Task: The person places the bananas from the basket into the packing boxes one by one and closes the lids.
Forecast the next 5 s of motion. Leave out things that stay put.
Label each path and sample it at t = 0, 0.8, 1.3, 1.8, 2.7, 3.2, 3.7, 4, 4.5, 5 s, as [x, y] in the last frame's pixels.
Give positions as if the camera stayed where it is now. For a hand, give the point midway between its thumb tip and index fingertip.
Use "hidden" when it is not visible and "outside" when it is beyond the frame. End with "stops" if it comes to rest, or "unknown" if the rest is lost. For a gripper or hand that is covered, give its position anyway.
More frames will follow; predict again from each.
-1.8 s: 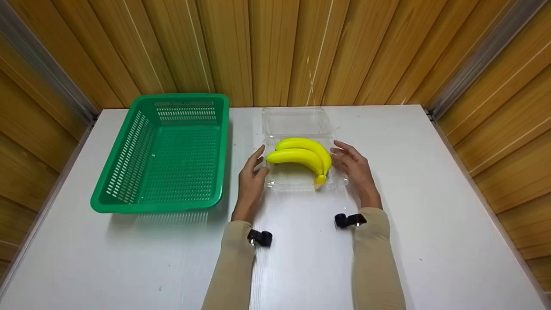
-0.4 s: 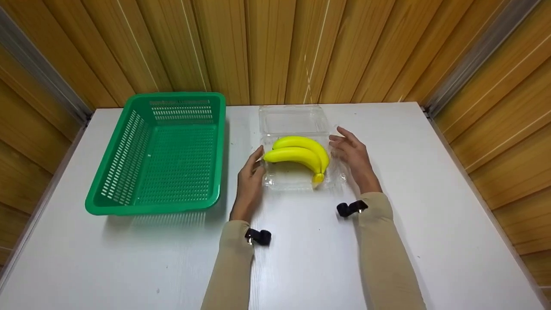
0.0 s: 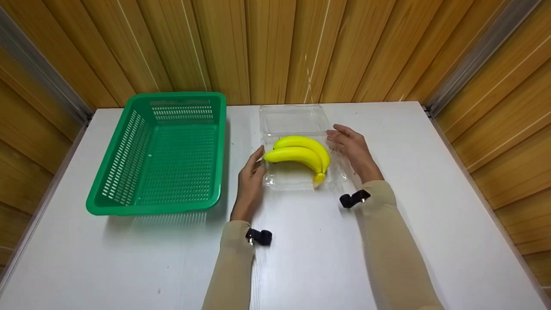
right hand: [338, 133] [335, 135] [337, 134] [337, 134] [337, 137] [338, 137] [340, 137] [339, 137] [341, 138] [349, 149]

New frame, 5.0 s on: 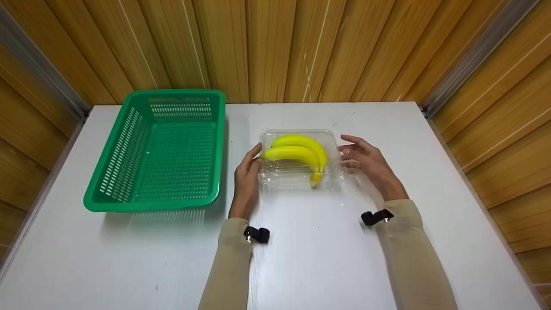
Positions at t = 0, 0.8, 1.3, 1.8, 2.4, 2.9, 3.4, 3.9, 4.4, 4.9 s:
left hand: [264, 154] [264, 154] [264, 155] [264, 155] [264, 155] [264, 155] [264, 155] [264, 155] [264, 160] [267, 165]
right hand: [347, 147] [346, 160] [343, 162] stops

